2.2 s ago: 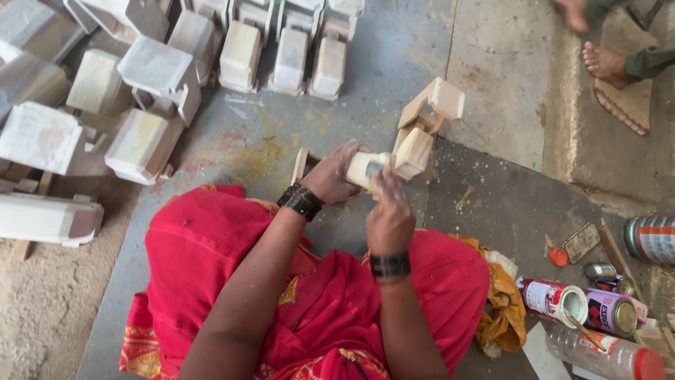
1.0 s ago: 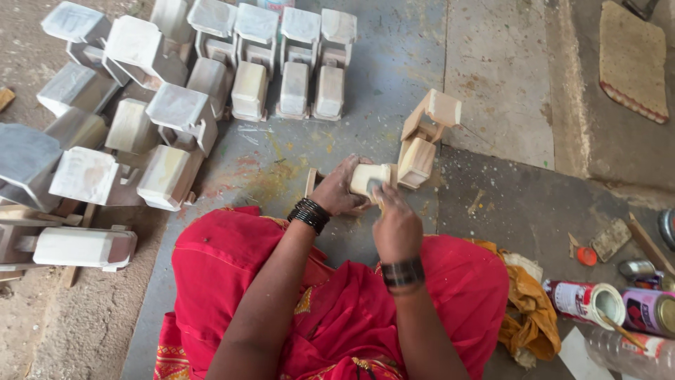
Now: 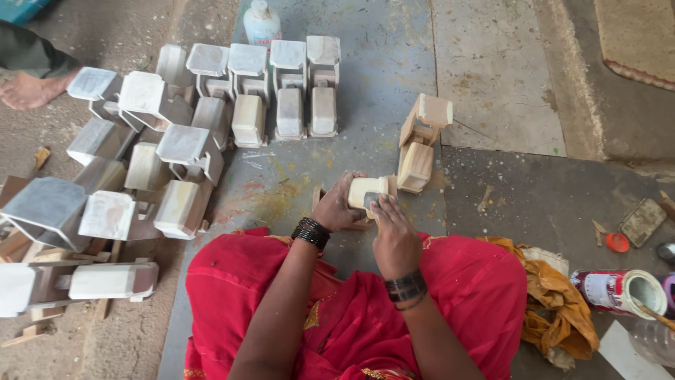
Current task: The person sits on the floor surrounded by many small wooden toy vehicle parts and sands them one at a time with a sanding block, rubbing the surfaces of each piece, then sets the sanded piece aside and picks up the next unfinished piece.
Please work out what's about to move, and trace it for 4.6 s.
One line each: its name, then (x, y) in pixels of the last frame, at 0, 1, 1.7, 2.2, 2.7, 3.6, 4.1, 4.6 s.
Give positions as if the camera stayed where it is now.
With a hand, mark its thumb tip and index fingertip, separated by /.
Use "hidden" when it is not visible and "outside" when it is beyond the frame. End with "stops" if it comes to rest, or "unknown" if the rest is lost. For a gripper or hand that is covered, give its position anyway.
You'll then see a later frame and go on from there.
wooden toy truck with cream hood: (359, 195) (368, 135) stops
flat grey sanding piece: (372, 201) (464, 201) (446, 144) (450, 140) (452, 137) hidden hidden hidden
left hand: (367, 214)/(365, 176) (340, 179)/(351, 178) (204, 222)/(207, 219) (282, 256)/(277, 251) (43, 158)/(41, 155) (364, 269)/(362, 258) (386, 280)/(382, 278) (316, 262)/(298, 258)
right hand: (387, 217)/(376, 196) (469, 206)/(468, 201) (450, 151)/(451, 145) (456, 149)/(455, 143) (457, 146)/(457, 136) (404, 166)/(403, 153) (396, 188)/(393, 169) (373, 186)/(381, 152)

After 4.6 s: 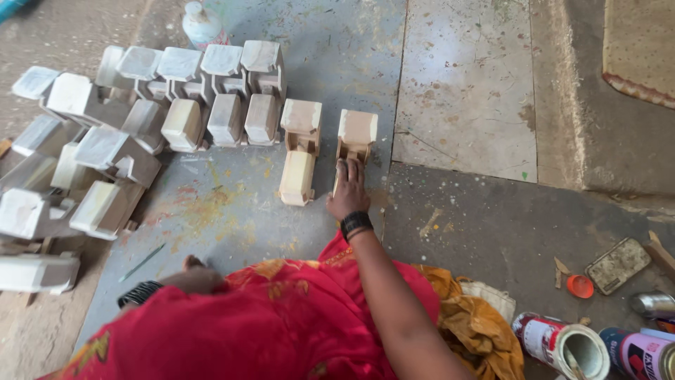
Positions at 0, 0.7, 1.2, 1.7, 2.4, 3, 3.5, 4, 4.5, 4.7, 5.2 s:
bare wooden toy truck: (353, 155) (353, 164) (360, 186) (368, 191) (359, 186) (356, 178) (359, 175) (365, 180) stops
flat grey sanding piece: hidden hidden hidden hidden (357, 212) (354, 201) (354, 199) (359, 205) (364, 208) stops
left hand: (244, 272)/(232, 265) (158, 208)/(146, 216) (310, 216)/(309, 198) (374, 256)/(368, 213) (166, 232)/(160, 229) (161, 225)/(172, 235) (29, 234)/(16, 236) (242, 244)/(240, 239) (269, 234)/(267, 239) (270, 250)/(281, 243) (190, 193)/(190, 196)
right hand: (331, 196)/(340, 162) (337, 200)/(345, 164) (345, 234)/(360, 203) (364, 236)/(365, 210) (353, 234)/(354, 208) (352, 221)/(353, 198) (347, 218)/(352, 192) (355, 226)/(358, 201) (363, 231)/(363, 204) (357, 225)/(360, 197) (269, 257)/(262, 244)

